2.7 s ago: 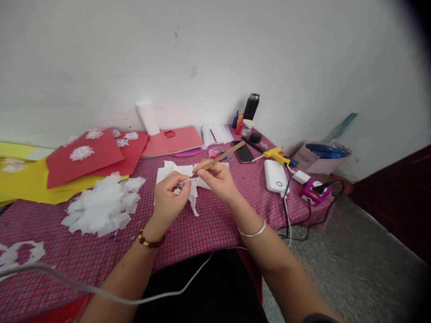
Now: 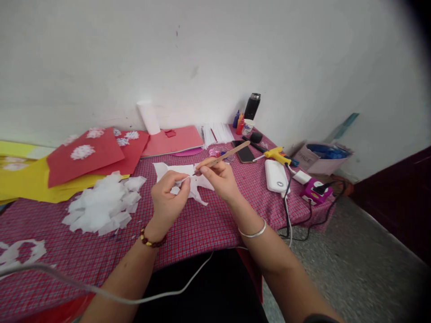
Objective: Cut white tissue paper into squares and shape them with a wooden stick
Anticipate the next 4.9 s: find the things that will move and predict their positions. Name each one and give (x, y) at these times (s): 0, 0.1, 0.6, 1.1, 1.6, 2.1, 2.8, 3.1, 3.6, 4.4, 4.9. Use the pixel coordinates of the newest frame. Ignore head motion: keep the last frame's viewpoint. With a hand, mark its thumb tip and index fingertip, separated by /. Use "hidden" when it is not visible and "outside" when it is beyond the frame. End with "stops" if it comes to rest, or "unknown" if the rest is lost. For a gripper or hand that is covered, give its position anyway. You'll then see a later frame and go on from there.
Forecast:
wooden stick tool: (223, 157) (223, 157) (222, 157) (218, 158) (217, 158) (218, 158) (217, 158) (220, 158) (217, 159) (216, 156) (199, 168)
white tissue paper piece: (189, 184) (189, 185) (189, 187) (191, 198) (190, 198) (191, 198) (190, 198) (193, 196) (193, 197) (184, 175) (172, 185)
left hand: (187, 180)/(190, 181) (187, 179)/(190, 180) (188, 177)/(188, 180) (191, 179)/(188, 182) (191, 179)/(188, 181) (191, 179)/(188, 181) (191, 179)/(188, 182) (191, 178)/(190, 179) (190, 178)/(183, 177) (187, 179)/(189, 174) (159, 196)/(156, 192)
right hand: (199, 168)/(197, 169) (199, 169)/(197, 169) (199, 168)/(197, 168) (198, 168)/(196, 168) (197, 170)/(195, 170) (199, 168)/(196, 170) (198, 169)/(196, 169) (197, 169)/(195, 170) (196, 168)/(195, 170) (197, 168)/(195, 171) (186, 180)/(186, 183)

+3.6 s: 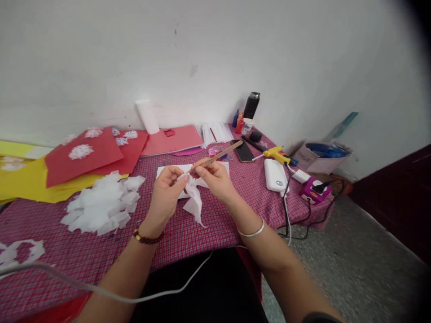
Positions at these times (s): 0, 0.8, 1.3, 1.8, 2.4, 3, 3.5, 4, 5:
wooden stick tool: (216, 158) (216, 155) (198, 167) (184, 182) (184, 185) (180, 190) (202, 187) (208, 196) (186, 226)
white tissue paper piece: (193, 196) (183, 175) (172, 184) (164, 205) (163, 203) (165, 197) (168, 204) (171, 216) (161, 227)
left hand: (189, 177)/(182, 176) (186, 179)/(188, 173) (158, 195)/(156, 192) (166, 210)/(176, 222) (169, 220)/(173, 224) (168, 219)/(166, 216) (156, 243)/(157, 235) (171, 248)/(178, 249) (160, 277)/(170, 266)
right hand: (195, 167)/(194, 169) (196, 167)/(194, 170) (185, 179)/(185, 183) (178, 210)/(179, 211) (177, 216)/(176, 219) (175, 218)/(175, 221) (185, 204)/(186, 206) (187, 216)/(188, 214) (172, 247)/(169, 249)

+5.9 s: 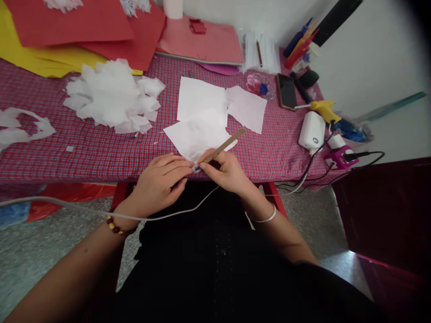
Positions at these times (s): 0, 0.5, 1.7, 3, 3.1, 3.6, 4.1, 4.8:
wooden stick tool: (221, 149) (224, 146) (224, 146) (236, 147) (235, 147) (240, 145) (243, 142) (249, 144)
white tissue paper piece: (195, 140) (196, 139) (199, 138) (202, 138) (201, 138) (202, 138) (210, 133) (218, 140)
left hand: (184, 182)/(197, 175) (185, 177)/(195, 171) (186, 176)/(195, 170) (187, 177)/(200, 170) (187, 177)/(200, 170) (193, 174)/(197, 170) (203, 165)/(202, 170) (200, 173)/(200, 169)
right hand: (200, 165)/(198, 167) (204, 161)/(200, 163) (205, 163)/(202, 165) (213, 161)/(211, 162) (213, 161)/(210, 163) (215, 157)/(214, 159) (219, 155)/(218, 157) (225, 156)/(221, 157)

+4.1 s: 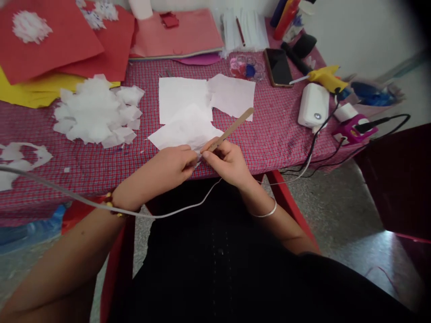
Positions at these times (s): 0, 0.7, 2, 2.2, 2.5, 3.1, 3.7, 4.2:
wooden stick tool: (226, 135) (232, 136) (226, 49) (219, 57) (197, 63) (211, 36) (205, 36) (245, 26)
white tissue paper piece: (187, 133) (191, 139) (192, 118) (191, 124) (190, 125) (190, 97) (209, 110) (206, 115)
left hand: (191, 166)/(192, 170) (189, 174)/(189, 170) (193, 85)/(182, 85) (194, 93)/(191, 109) (187, 87)/(186, 101) (160, 49)/(165, 53) (201, 88)/(196, 97) (202, 93)/(197, 104)
right hand: (203, 153)/(203, 155) (207, 154)/(205, 155) (198, 66)/(197, 73) (199, 69)/(199, 77) (194, 89)/(193, 97) (197, 68)/(207, 79) (198, 77)/(203, 83) (222, 37)/(208, 71)

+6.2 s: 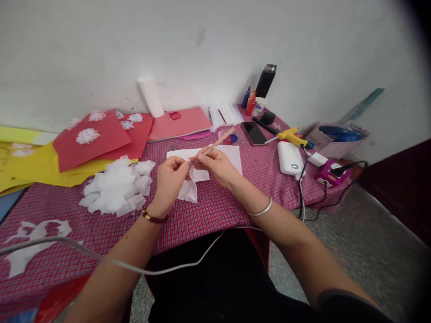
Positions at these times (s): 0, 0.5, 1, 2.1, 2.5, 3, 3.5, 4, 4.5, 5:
wooden stick tool: (213, 145) (217, 144) (217, 144) (218, 145) (219, 143) (219, 144) (211, 142) (196, 161) (195, 155) (195, 155)
left hand: (189, 163)/(187, 167) (189, 168)/(188, 171) (189, 170)/(189, 172) (194, 165)/(196, 168) (191, 167)/(193, 169) (193, 165)/(194, 168) (188, 165)/(189, 165) (187, 165)/(187, 165) (189, 163)/(190, 166) (179, 157)/(182, 161)
right hand: (196, 156)/(197, 159) (197, 154)/(197, 158) (197, 153)/(198, 156) (197, 157)/(197, 157) (197, 153)/(199, 155) (198, 154)/(199, 155) (202, 150)/(202, 156) (201, 165)/(200, 164) (192, 165)/(194, 165) (208, 155)/(208, 157)

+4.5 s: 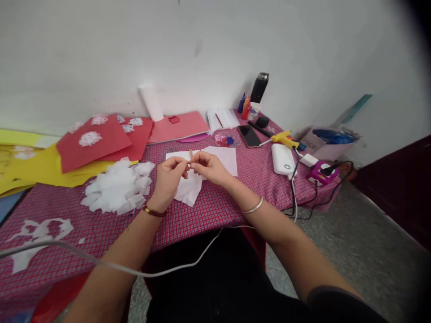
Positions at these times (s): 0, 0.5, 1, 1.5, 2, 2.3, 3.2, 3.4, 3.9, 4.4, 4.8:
wooden stick tool: (191, 157) (191, 157) (191, 157) (191, 160) (191, 162) (190, 161) (211, 134) (213, 137) (215, 140) stops
white tissue paper piece: (188, 187) (188, 180) (189, 182) (185, 178) (155, 169) (149, 153) (184, 169) (189, 170) (193, 172) stops
left hand: (185, 163)/(186, 166) (176, 158)/(179, 162) (191, 165)/(187, 165) (182, 169)/(186, 152) (147, 152)/(143, 156) (152, 151)/(153, 154) (189, 170)/(188, 164) (188, 166)/(187, 168) (187, 163)/(187, 164) stops
right hand: (189, 166)/(190, 166) (204, 156)/(204, 159) (201, 172)/(203, 172) (189, 165)/(193, 165) (191, 169)/(195, 167) (195, 170)/(197, 169) (209, 132)/(199, 149) (207, 135)/(197, 148) (199, 144)/(194, 147) stops

